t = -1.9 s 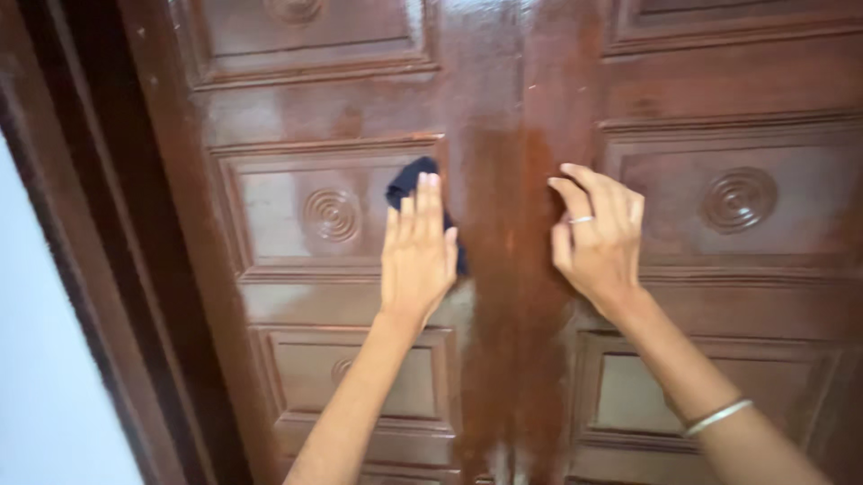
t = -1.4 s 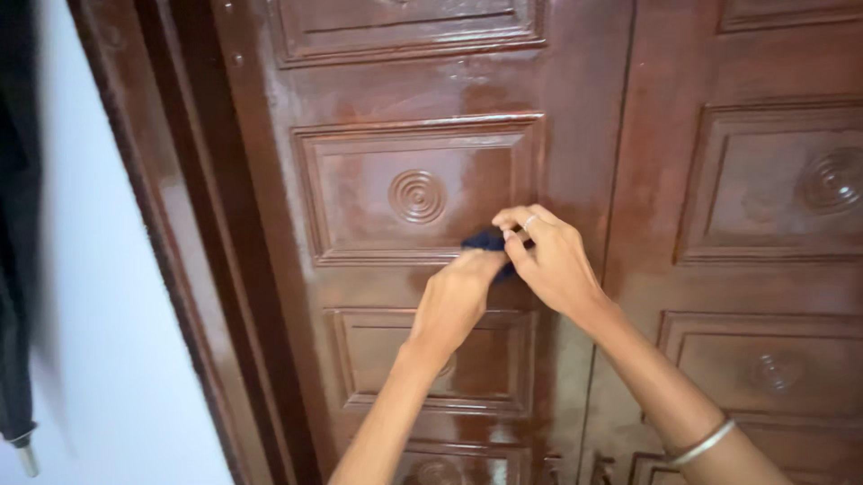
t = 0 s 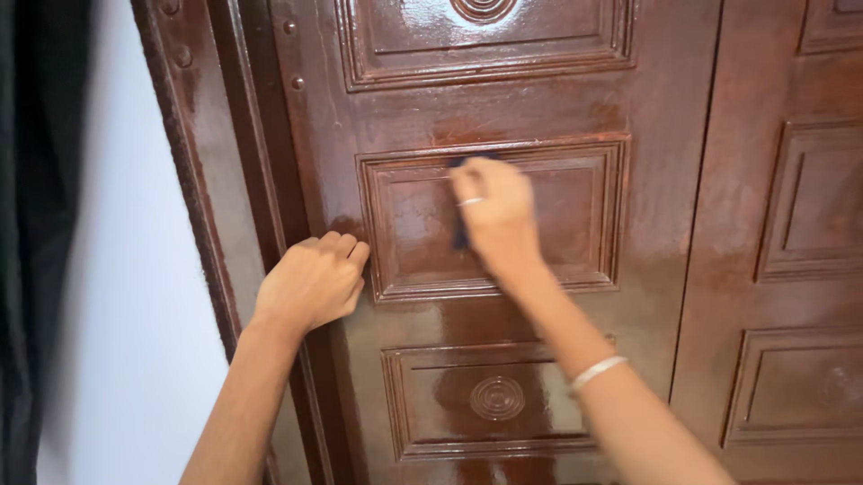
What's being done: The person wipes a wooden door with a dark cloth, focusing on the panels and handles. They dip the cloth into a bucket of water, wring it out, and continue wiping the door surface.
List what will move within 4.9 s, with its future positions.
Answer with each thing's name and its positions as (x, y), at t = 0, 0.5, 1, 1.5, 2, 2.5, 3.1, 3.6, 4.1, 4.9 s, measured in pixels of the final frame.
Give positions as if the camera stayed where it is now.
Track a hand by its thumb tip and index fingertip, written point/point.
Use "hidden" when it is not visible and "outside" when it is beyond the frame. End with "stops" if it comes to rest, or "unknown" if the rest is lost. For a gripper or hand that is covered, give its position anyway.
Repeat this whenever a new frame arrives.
dark blue cloth: (467, 189) (530, 158) (364, 205) (400, 198) (412, 246) (528, 282) (393, 275) (545, 270) (385, 273) (576, 259)
left hand: (356, 276)/(347, 266) (379, 249)/(380, 239) (353, 277)/(340, 276) (333, 285)/(315, 296) (333, 284)/(315, 294) (328, 288)/(309, 299) (324, 289)/(307, 299) (326, 303)/(311, 306) (330, 306)/(314, 309) (341, 306)/(326, 308)
right hand: (458, 189)/(458, 170) (512, 188)/(499, 166) (350, 250)/(334, 228) (409, 218)/(392, 200) (380, 278)/(374, 257) (531, 294)/(529, 278) (379, 302)/(377, 291) (531, 279)/(543, 273) (364, 313)/(368, 294) (569, 263)/(581, 254)

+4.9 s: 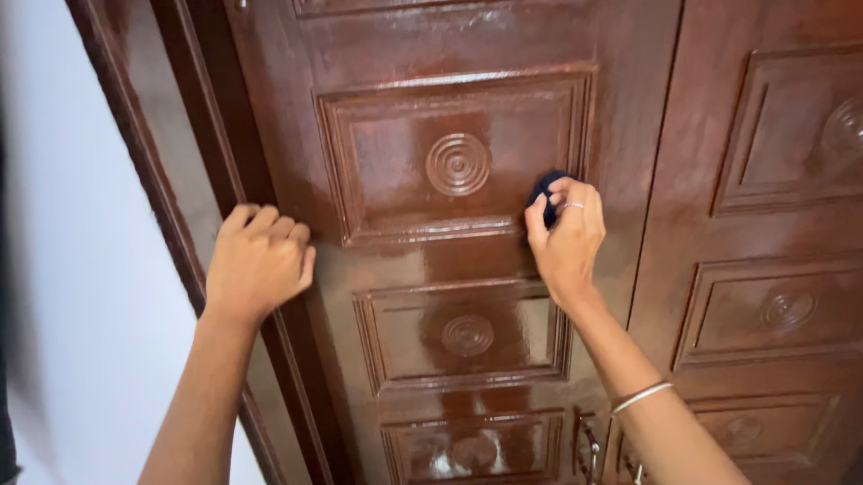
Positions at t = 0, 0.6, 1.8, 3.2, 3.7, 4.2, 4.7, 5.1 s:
dark blue cloth: (547, 195) (447, 164) (358, 161) (552, 222) (642, 184) (653, 98) (647, 171) (674, 88)
left hand: (308, 246)/(292, 248) (306, 242)/(290, 249) (294, 247)/(278, 252) (570, 249)/(547, 231) (573, 138)/(571, 134) (663, 119)/(679, 74) (664, 222)/(681, 153) (712, 147)/(715, 67)
right hand: (540, 200)/(553, 190) (428, 204)/(427, 180) (357, 208)/(336, 192) (562, 217)/(561, 204) (699, 163)/(695, 160) (747, 134)/(741, 126) (829, 163)/(841, 156) (831, 173)/(840, 168)

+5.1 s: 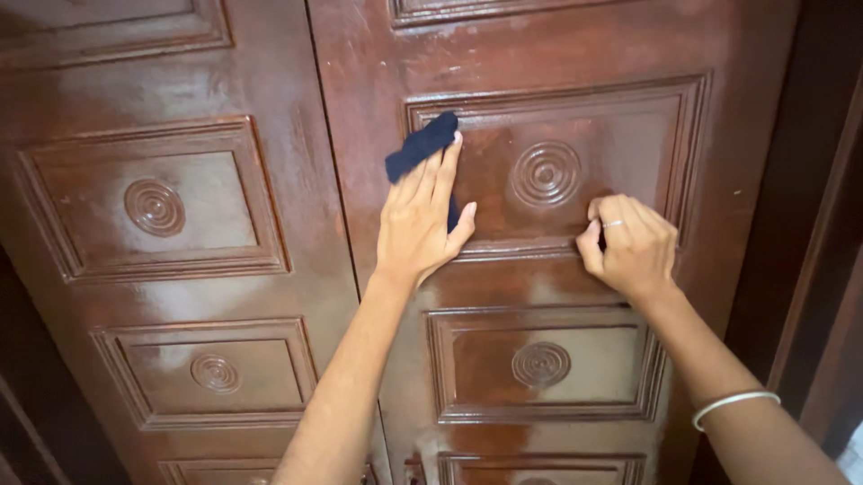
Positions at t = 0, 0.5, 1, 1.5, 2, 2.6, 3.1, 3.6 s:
dark blue cloth: (425, 155) (427, 257) (442, 181) (466, 159) (534, 137) (604, 148) (552, 196) (544, 159)
left hand: (474, 206)/(452, 137) (434, 287)/(456, 239) (452, 189)/(439, 172) (491, 166)/(481, 136) (558, 160)/(547, 112) (583, 177)/(624, 131) (586, 237)/(560, 178) (587, 200)/(553, 143)
right hand: (594, 222)/(597, 217) (592, 229)/(595, 223) (596, 238)/(599, 231) (597, 230)/(604, 228) (608, 229)/(619, 226) (609, 242)/(617, 236) (642, 224)/(674, 171) (659, 225)/(700, 176)

